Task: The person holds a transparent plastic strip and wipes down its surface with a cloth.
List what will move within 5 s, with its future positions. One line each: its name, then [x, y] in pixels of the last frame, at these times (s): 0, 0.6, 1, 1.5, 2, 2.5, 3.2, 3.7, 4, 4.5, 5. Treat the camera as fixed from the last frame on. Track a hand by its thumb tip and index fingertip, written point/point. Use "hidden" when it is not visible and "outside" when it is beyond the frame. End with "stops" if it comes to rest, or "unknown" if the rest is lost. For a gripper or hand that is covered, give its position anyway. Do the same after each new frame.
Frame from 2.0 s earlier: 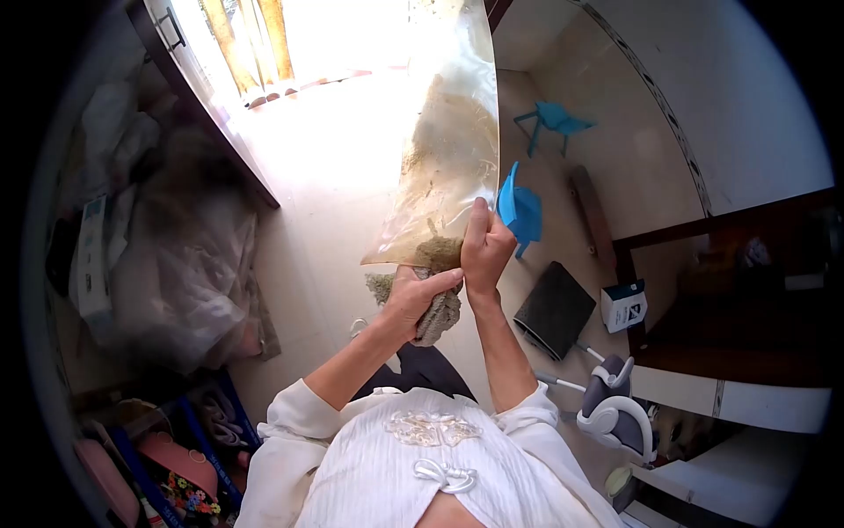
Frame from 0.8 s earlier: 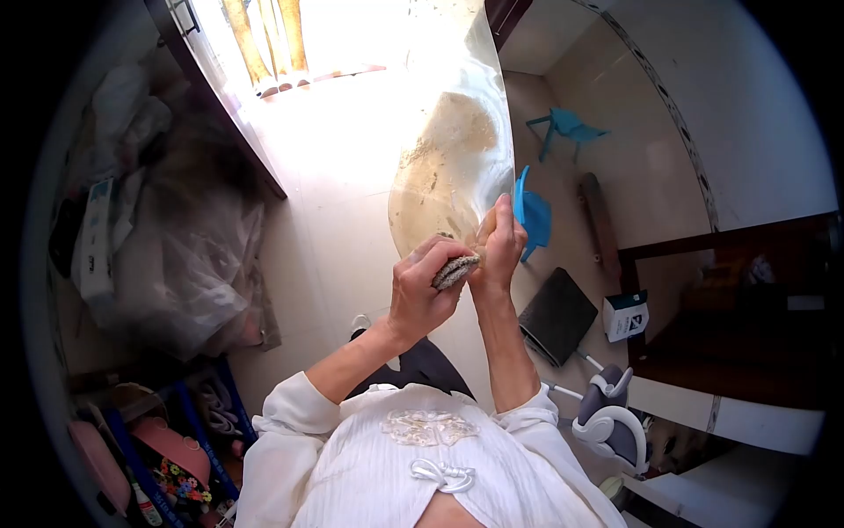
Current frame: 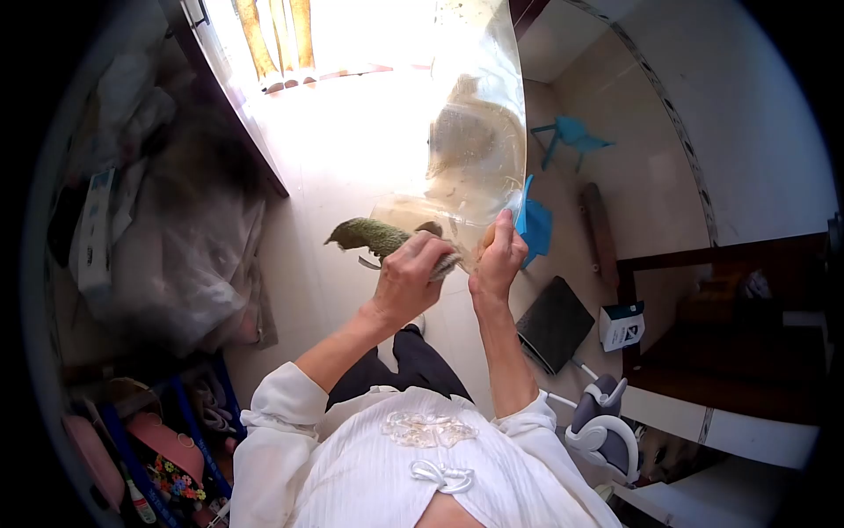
transparent plastic curtain strip: [475, 139] [448, 123] [433, 135] [422, 150] [451, 147] [485, 153] [501, 185] [500, 190] [500, 193] [505, 198] [481, 208]
gray-green cleaning cloth: [389, 243] [419, 300] [405, 278] [410, 280] [374, 290] [453, 196] [448, 272] [423, 279] [454, 270] [421, 259] [475, 334]
left hand: [440, 265]/[447, 251] [408, 257]/[425, 261] [393, 226]/[406, 232] [403, 237]/[413, 243] [346, 249]/[353, 251] [464, 246]/[469, 238] [483, 298]/[492, 289] [486, 299]/[507, 287] [493, 296]/[510, 287] [477, 267]/[490, 259] [497, 299]/[506, 296]
right hand: [511, 210]/[494, 243] [482, 193]/[482, 226] [444, 236]/[460, 231] [457, 263]/[453, 243] [489, 233]/[462, 229] [500, 269]/[478, 264] [525, 292]/[502, 288] [523, 303]/[499, 307] [528, 303]/[500, 306] [520, 305]/[500, 307] [513, 308]/[497, 332]

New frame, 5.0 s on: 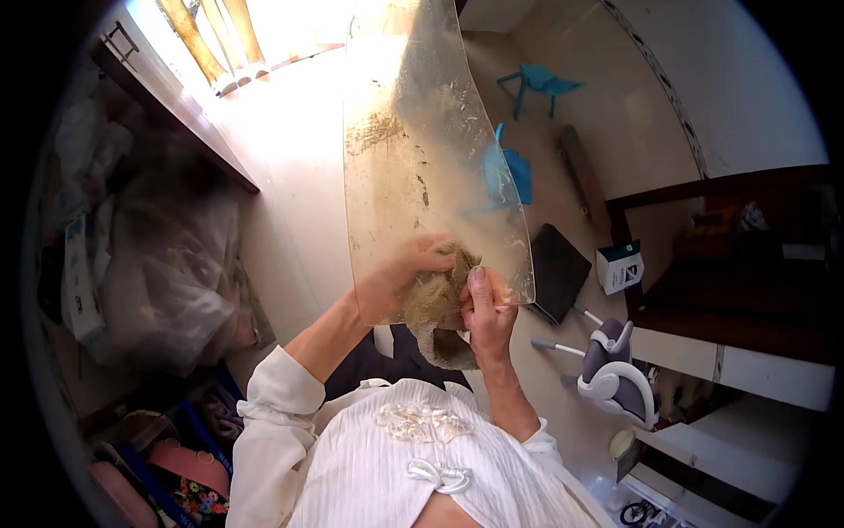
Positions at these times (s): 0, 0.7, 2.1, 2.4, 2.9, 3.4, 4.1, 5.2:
transparent plastic curtain strip: [425, 161] [447, 163] [438, 155] [443, 145] [377, 131] [393, 80] [410, 65] [385, 11]
gray-green cleaning cloth: [439, 304] [447, 313] [425, 306] [394, 278] [370, 304] [313, 197] [360, 229] [347, 218]
left hand: [457, 260]/[469, 255] [473, 290]/[486, 279] [438, 283]/[451, 277] [402, 239]/[427, 236] [383, 254]/[386, 259] [405, 225]/[419, 207] [353, 184]/[348, 183] [427, 203]/[437, 174]
right hand: [481, 267]/[467, 296] [493, 277]/[481, 305] [497, 269]/[480, 289] [489, 255]/[473, 241] [451, 225]/[413, 216] [441, 192]/[421, 192] [455, 179]/[434, 175] [447, 196]/[429, 191]

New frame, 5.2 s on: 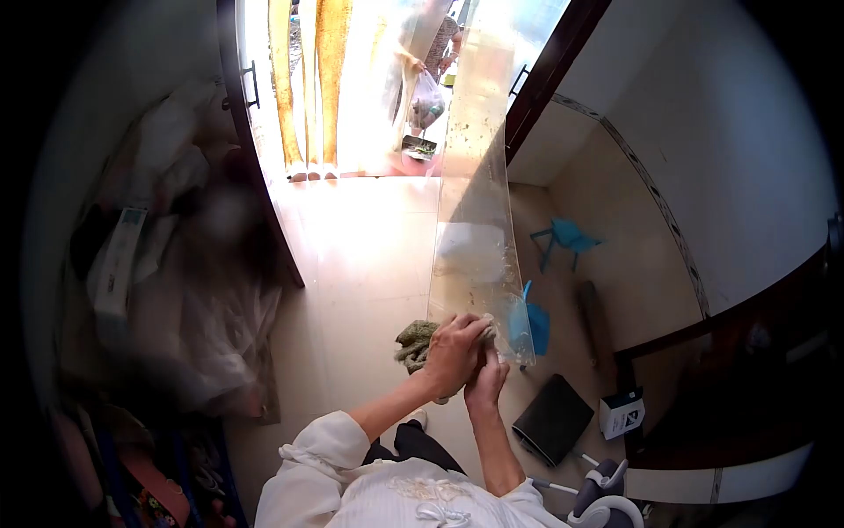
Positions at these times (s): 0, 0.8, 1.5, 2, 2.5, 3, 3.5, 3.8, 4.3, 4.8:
transparent plastic curtain strip: [475, 191] [464, 228] [532, 282] [582, 292] [577, 306] [574, 300] [577, 297] [573, 295] [561, 285] [574, 286]
gray-green cleaning cloth: [422, 343] [365, 364] [433, 388] [563, 405] [546, 409] [566, 400] [551, 400] [523, 389] [564, 400] [542, 324]
left hand: [480, 345]/[492, 326] [371, 341]/[370, 334] [439, 357]/[440, 358] [575, 384]/[574, 375] [555, 383]/[549, 382] [579, 376]/[574, 372] [564, 382]/[558, 382] [529, 360]/[526, 369] [581, 378]/[577, 377] [559, 300]/[553, 307]
right hand: [492, 342]/[479, 336] [503, 347]/[484, 340] [562, 363]/[541, 362] [599, 360]/[581, 364] [598, 363]/[581, 368] [607, 355]/[591, 361] [601, 359]/[585, 367] [611, 354]/[595, 360] [600, 366]/[592, 369] [600, 388]/[587, 396]

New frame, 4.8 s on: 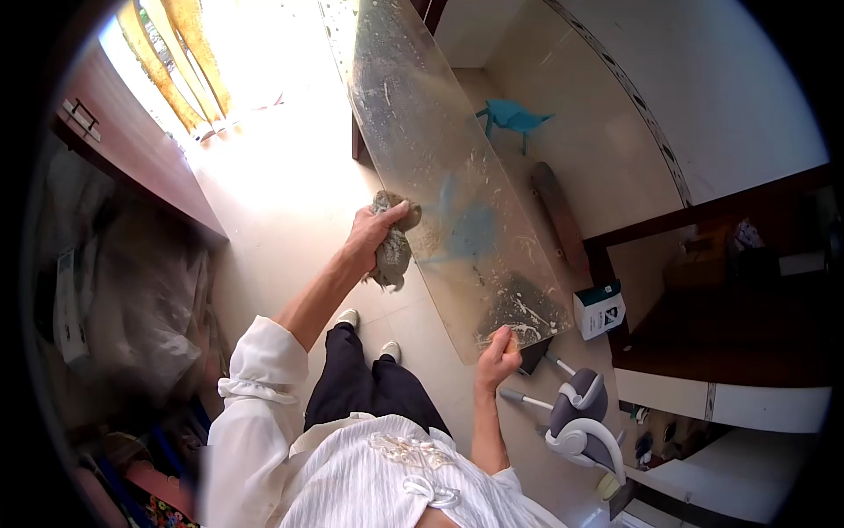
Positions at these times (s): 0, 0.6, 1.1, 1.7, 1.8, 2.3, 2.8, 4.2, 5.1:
transparent plastic curtain strip: [438, 178] [477, 182] [456, 171] [452, 166] [456, 165] [477, 185] [468, 184] [321, 247] [435, 339]
gray-green cleaning cloth: [392, 244] [468, 353] [465, 327] [449, 292] [437, 258] [482, 332] [468, 308] [324, 375] [356, 373]
left hand: [410, 205]/[410, 215] [499, 344]/[492, 343] [471, 302]/[479, 303] [442, 240]/[445, 244] [436, 211]/[440, 218] [485, 314]/[491, 310] [470, 298]/[480, 292] [327, 362]/[329, 359] [361, 344]/[370, 348]
right hand: [508, 327]/[492, 336] [547, 343]/[524, 351] [559, 328]/[539, 335] [536, 335]/[513, 341] [534, 334]/[512, 343] [550, 357]/[528, 364] [540, 358]/[520, 366] [350, 414]/[353, 429] [402, 476]/[408, 485]

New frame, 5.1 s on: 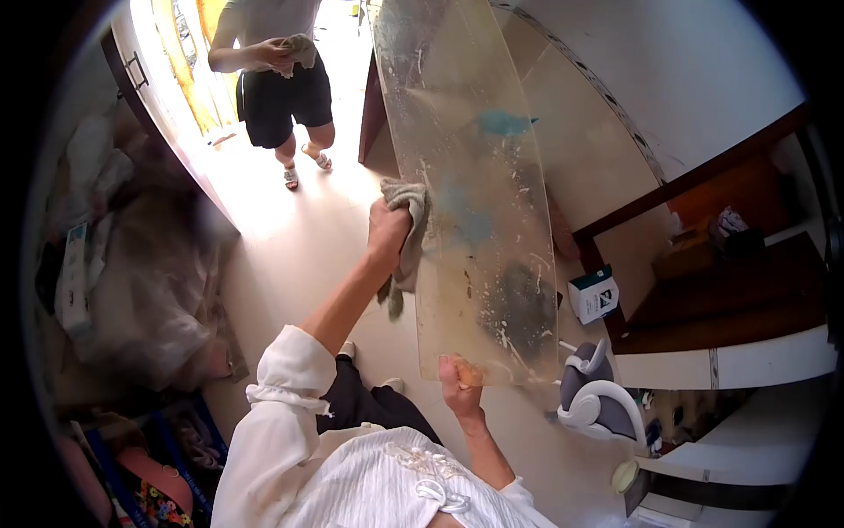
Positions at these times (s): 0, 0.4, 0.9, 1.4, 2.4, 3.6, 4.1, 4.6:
transparent plastic curtain strip: [472, 191] [496, 202] [483, 204] [476, 221] [474, 184] [420, 167] [442, 149] [441, 150]
gray-green cleaning cloth: [406, 235] [448, 313] [429, 306] [402, 252] [440, 310] [411, 267] [434, 273] [432, 260]
left hand: [413, 207]/[421, 208] [447, 291]/[459, 276] [432, 286]/[435, 277] [401, 238]/[410, 234] [445, 293]/[450, 290] [422, 259]/[427, 253] [444, 261]/[448, 254] [426, 230]/[441, 233]
right hand: [443, 358]/[448, 375] [474, 366]/[474, 383] [458, 388]/[464, 402] [460, 386]/[467, 402] [463, 357]/[467, 373] [504, 284]/[491, 287] [495, 251]/[499, 267] [485, 260]/[475, 273]

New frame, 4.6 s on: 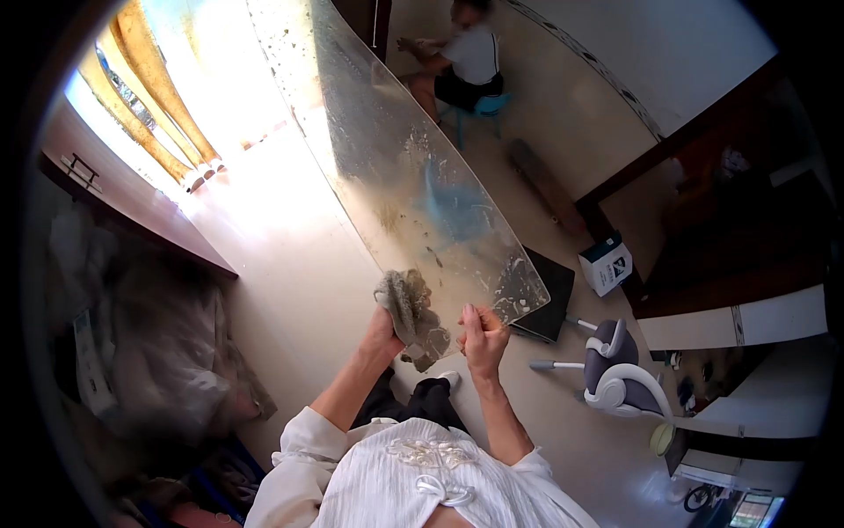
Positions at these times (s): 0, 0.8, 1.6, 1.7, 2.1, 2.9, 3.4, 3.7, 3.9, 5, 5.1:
transparent plastic curtain strip: [396, 185] [335, 173] [295, 104] [294, 88] [310, 93] [396, 222] [424, 213] [403, 198] [417, 180] [415, 221] [425, 233]
gray-green cleaning cloth: [411, 313] [382, 309] [343, 310] [342, 308] [337, 297] [386, 298] [386, 375] [446, 345] [448, 306] [457, 348] [455, 329]
left hand: [399, 281]/[416, 279] [392, 304]/[392, 292] [353, 305]/[354, 292] [352, 303]/[354, 292] [342, 288]/[346, 281] [397, 293]/[393, 283] [382, 355]/[357, 333] [480, 349]/[461, 337] [465, 300]/[462, 283] [474, 360]/[491, 340] [469, 318]/[480, 303]
right hand: [468, 307]/[460, 321] [476, 308]/[458, 303] [378, 279]/[384, 286] [377, 286]/[385, 289] [383, 308]/[373, 299] [446, 344]/[438, 339] [464, 321]/[451, 308] [451, 337]/[441, 329] [467, 356]/[446, 339] [480, 352]/[469, 340] [483, 359]/[462, 338]

